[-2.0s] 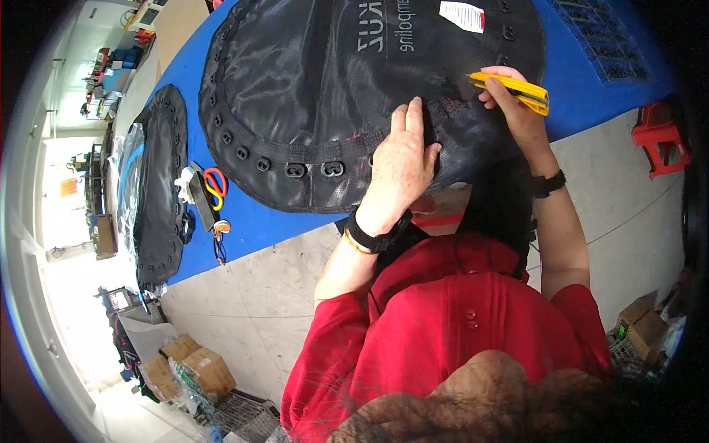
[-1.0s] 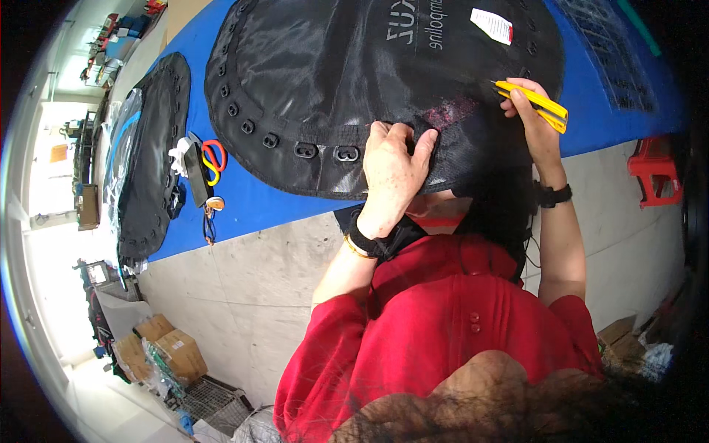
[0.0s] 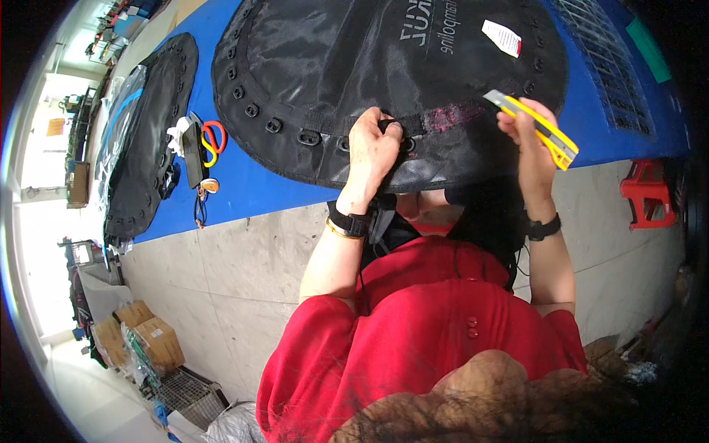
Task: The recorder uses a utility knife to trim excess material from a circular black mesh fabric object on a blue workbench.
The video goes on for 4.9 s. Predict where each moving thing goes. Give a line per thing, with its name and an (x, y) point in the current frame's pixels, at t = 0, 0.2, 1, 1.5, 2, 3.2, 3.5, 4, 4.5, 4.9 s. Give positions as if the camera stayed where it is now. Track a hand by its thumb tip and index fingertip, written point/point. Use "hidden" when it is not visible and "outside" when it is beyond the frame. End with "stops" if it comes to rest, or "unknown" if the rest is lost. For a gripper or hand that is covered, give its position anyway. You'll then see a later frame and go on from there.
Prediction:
yellow utility knife: (536, 127) (492, 131) (469, 132) (468, 139) (471, 146) (475, 142) (470, 135) (465, 137) (474, 137) (468, 140)
right hand: (521, 113)/(519, 100) (473, 121)/(473, 107) (446, 125)/(448, 111) (446, 129)/(449, 120) (447, 135)/(450, 125) (450, 130)/(454, 119) (447, 125)/(451, 114) (439, 126)/(446, 115) (450, 126)/(453, 112) (445, 129)/(449, 117)

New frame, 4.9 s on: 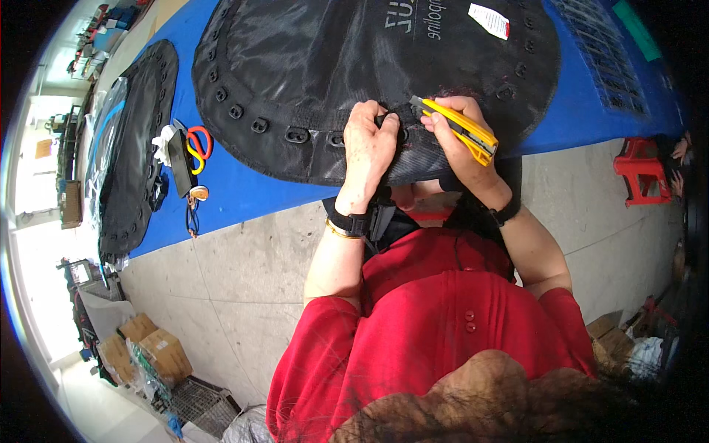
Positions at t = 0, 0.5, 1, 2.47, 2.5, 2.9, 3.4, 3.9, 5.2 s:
yellow utility knife: (461, 126) (464, 131) (472, 140) (462, 136) (463, 135) (465, 139) (489, 132) (475, 122) (483, 144)
left hand: (395, 116)/(382, 118) (394, 116)/(381, 118) (392, 115)/(384, 114) (397, 110)/(381, 118) (397, 111)/(380, 118) (399, 111)/(382, 120) (415, 111)/(402, 115) stops
right hand: (436, 116)/(439, 104) (439, 120)/(442, 109) (445, 131)/(447, 119) (436, 129)/(444, 120) (436, 129)/(444, 121) (439, 131)/(444, 119) (461, 119)/(461, 106) (452, 109)/(451, 96) (458, 133)/(458, 120)

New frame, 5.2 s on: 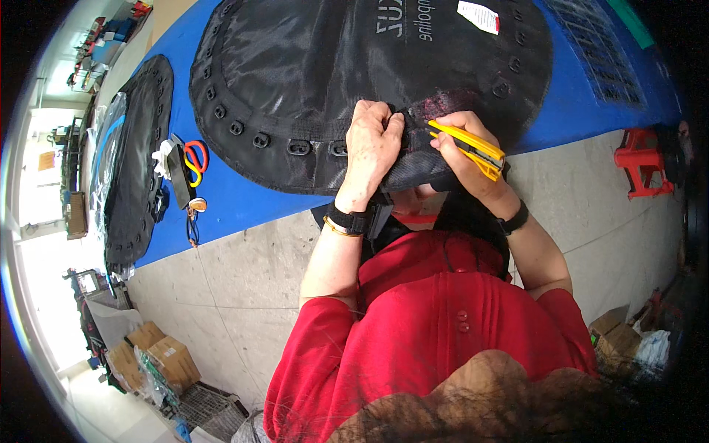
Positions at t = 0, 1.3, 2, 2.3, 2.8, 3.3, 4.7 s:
yellow utility knife: (469, 146) (461, 131) (462, 137) (466, 141) (455, 146) (452, 143) (458, 134)
left hand: (401, 116)/(386, 120) (401, 117)/(388, 121) (400, 116)/(386, 121) (400, 115)/(387, 119) (384, 121)/(375, 125) (382, 119)/(372, 125) (390, 113)/(373, 120)
right hand: (443, 137)/(442, 124) (432, 120)/(435, 108) (435, 128)/(437, 115) (440, 132)/(441, 119) (429, 142)/(430, 129) (429, 139)/(432, 129) (424, 134)/(429, 128)

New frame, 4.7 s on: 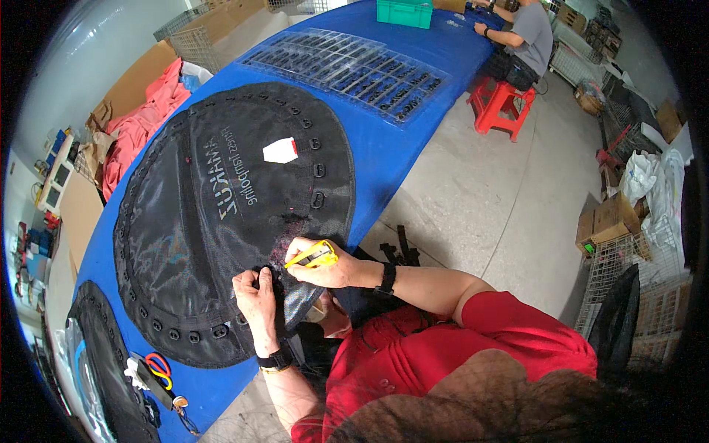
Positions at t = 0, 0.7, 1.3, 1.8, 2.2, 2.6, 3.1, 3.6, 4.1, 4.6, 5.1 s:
right hand: (291, 272)/(292, 266) (289, 270)/(291, 267) (290, 253)/(282, 246) (284, 253)/(279, 250) (286, 255)/(280, 250) (285, 257)/(278, 251) (288, 262)/(282, 257) (292, 265)/(288, 261) (291, 271)/(286, 267) stops

